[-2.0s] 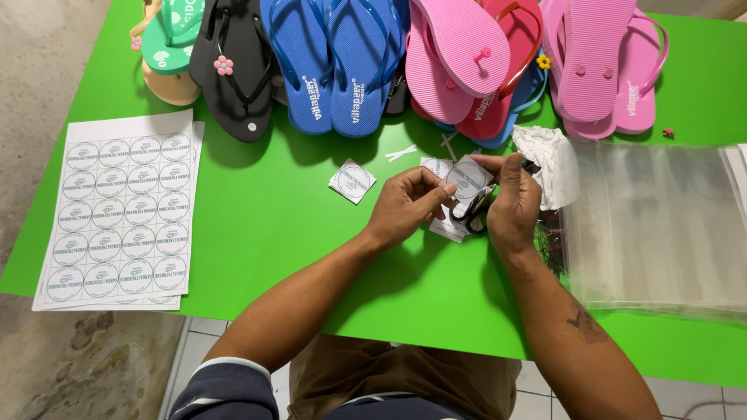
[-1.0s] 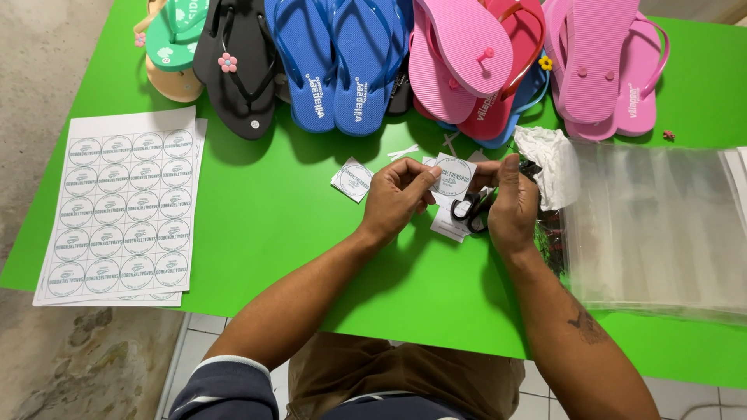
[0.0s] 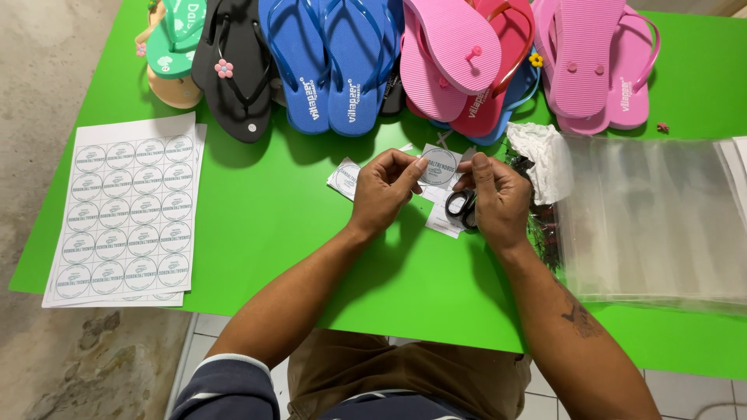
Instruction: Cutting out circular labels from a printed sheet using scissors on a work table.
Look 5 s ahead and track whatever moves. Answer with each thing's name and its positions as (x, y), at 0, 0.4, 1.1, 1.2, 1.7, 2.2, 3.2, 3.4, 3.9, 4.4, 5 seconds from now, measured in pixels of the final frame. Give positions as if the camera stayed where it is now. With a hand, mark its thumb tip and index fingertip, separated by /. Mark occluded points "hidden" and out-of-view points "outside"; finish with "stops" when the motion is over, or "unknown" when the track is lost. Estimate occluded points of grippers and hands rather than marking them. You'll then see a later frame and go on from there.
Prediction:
square paper label with round logo: (439, 166) (358, 163) (351, 186) (351, 185) stops
left hand: (425, 160)/(423, 166) (351, 154)/(348, 156) (333, 168)/(324, 170) (332, 167)/(321, 170) (414, 175)/(410, 161) (427, 182)/(418, 154) (422, 158)/(424, 150) (409, 152)/(419, 148) (412, 149)/(420, 150) (422, 157)/(423, 158) (423, 160)/(423, 163)
right hand: (478, 154)/(455, 169) (477, 155)/(455, 170) (475, 154)/(454, 171) (473, 156)/(455, 171) (462, 177)/(460, 171) (447, 180)/(460, 168) (457, 163)/(458, 171) (456, 163)/(457, 171) (453, 166)/(454, 173) stops

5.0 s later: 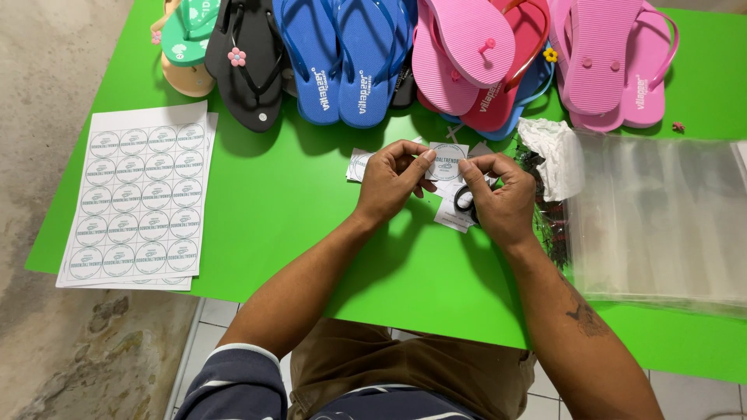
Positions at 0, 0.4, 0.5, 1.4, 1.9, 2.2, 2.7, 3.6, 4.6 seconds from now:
black-handled scissors: (466, 198) (466, 198) (466, 198) (466, 198) (466, 198) (466, 198) (466, 198) (466, 198) (482, 214)
square paper label with round logo: (447, 161) (383, 135) (374, 144) (368, 166) stops
left hand: (433, 153)/(432, 155) (371, 128)/(370, 132) (361, 134)/(360, 136) (384, 145)/(372, 146) (445, 184)/(451, 163) (432, 179)/(442, 172) (434, 171)/(440, 167) (457, 161)/(457, 145) (458, 182)/(455, 154)
right hand: (461, 161)/(464, 169) (465, 157)/(466, 166) (464, 158)/(464, 167) (468, 156)/(470, 165) (492, 158)/(483, 150) (480, 164)/(477, 157) (466, 169)/(475, 158) (479, 167)/(477, 152) (497, 174)/(485, 148)

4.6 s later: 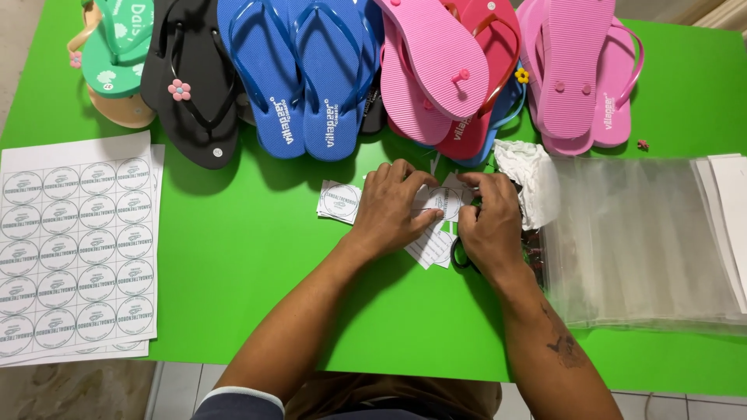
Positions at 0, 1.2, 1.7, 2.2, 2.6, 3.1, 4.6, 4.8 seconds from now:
black-handled scissors: (462, 247) (463, 250) (463, 250) (463, 250) (463, 250) (463, 250) (438, 241) (423, 216)
square paper label with round logo: (438, 203) (449, 183) (457, 189) (449, 181) (448, 182) (446, 187) (421, 203) (425, 187)
left hand: (436, 214)/(432, 184) (429, 181)/(435, 175) (443, 190)/(446, 187) (432, 181)/(436, 179) (433, 181)/(436, 181) (445, 194)/(439, 193) (442, 213)/(441, 214) (422, 191)/(424, 195)
right hand: (476, 206)/(463, 179) (461, 180)/(462, 192) (480, 175)/(466, 191) (443, 190)/(448, 200) (464, 181)/(453, 193) (476, 177)/(465, 190) (432, 212)/(439, 195) (418, 222)/(447, 187)

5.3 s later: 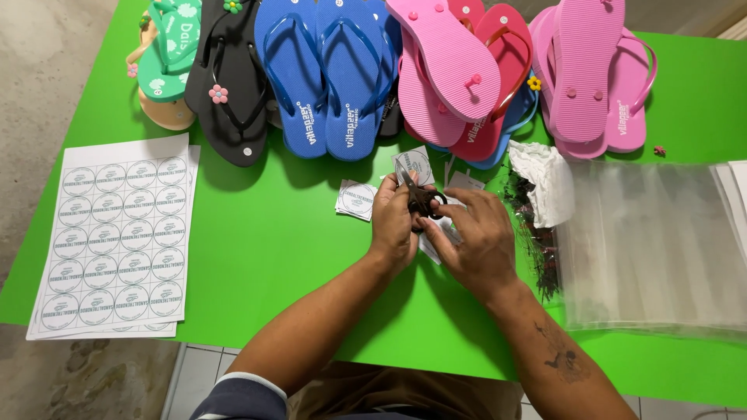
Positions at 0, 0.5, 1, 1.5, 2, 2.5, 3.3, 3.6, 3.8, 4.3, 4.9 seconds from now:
black-handled scissors: (418, 196) (487, 195) (455, 212) (442, 219) (440, 220) (439, 220) (438, 219) (441, 218) stops
square paper label with round logo: (414, 167) (437, 179) (418, 164) (418, 166) (416, 166) (415, 166) (413, 165) (418, 167) (417, 167) (420, 170) (422, 171)
left hand: (414, 172)/(414, 177) (439, 183)/(434, 187) (422, 162)/(420, 172) (426, 164)/(422, 178) (424, 164)/(421, 178) (423, 164)/(420, 177) (421, 163)/(420, 175) (425, 166)/(423, 178) (424, 165)/(422, 178) (429, 168)/(426, 180) (432, 169)/(429, 181)
right hand: (424, 219)/(438, 213) (452, 201)/(489, 184) (440, 216)/(427, 238) (429, 225)/(426, 256) (426, 224)/(430, 260) (425, 223)/(430, 261) (423, 226)/(429, 261) (427, 223)/(431, 260) stops

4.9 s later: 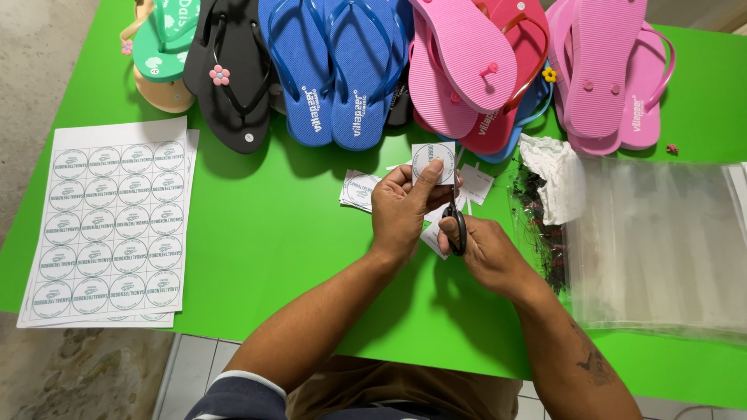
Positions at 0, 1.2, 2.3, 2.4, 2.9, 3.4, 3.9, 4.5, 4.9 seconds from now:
black-handled scissors: (454, 209) (461, 207) (473, 198) (483, 193) (473, 204) stops
square paper label with round logo: (433, 163) (441, 168) (442, 168) (436, 165) (401, 137) (414, 142) (447, 167) (380, 165) (366, 187)
left hand: (443, 161)/(439, 174) (455, 164)/(447, 178) (454, 167)/(447, 179) (448, 163)/(442, 175) (406, 136)/(397, 138) (418, 144)/(409, 136) (448, 166)/(448, 147) (386, 162)/(379, 147) (365, 183)/(356, 166)
right hand: (438, 213)/(440, 252) (446, 210)/(445, 250) (453, 201)/(448, 244) (462, 198)/(454, 235) (470, 222)/(490, 224) (484, 200)/(487, 197) (471, 182)/(476, 188) (455, 191)/(464, 191) (454, 191)/(464, 192)

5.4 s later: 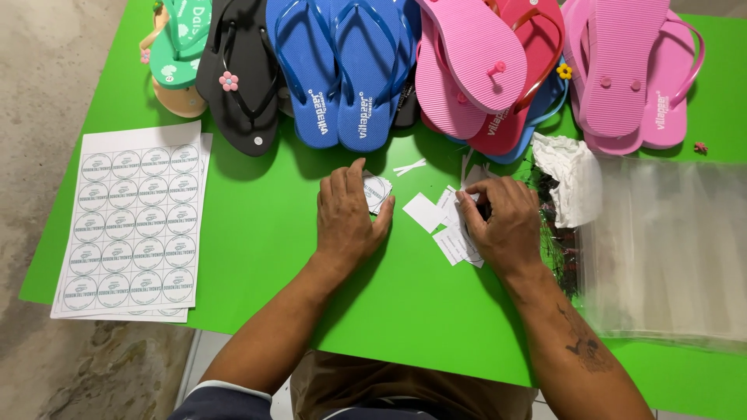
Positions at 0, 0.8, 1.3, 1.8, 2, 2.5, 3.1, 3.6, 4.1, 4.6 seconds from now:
black-handled scissors: (479, 204) (479, 204) (482, 208) (491, 211) (492, 208) (479, 224) stops
square paper label with round logo: (452, 245) (452, 245) (452, 245) (452, 245) (452, 245) (452, 245) (452, 245) (454, 217) (448, 205) (446, 195)
left hand: (389, 199)/(360, 160) (404, 199)/(396, 180) (445, 251)/(444, 241) (447, 249)/(452, 225) (456, 236)/(464, 219) (423, 198)/(437, 199) (422, 199)/(438, 197) (462, 243)/(464, 189) (426, 202)/(439, 202) (434, 196)/(419, 169)
right hand: (462, 192)/(471, 194) (512, 173)/(508, 171) (466, 201)/(500, 180) (492, 197)/(498, 182) (490, 196)/(496, 184) (450, 260)/(456, 218) (462, 225)/(463, 216) (474, 205)/(479, 207) (455, 212)/(460, 217) (491, 183)/(461, 201)

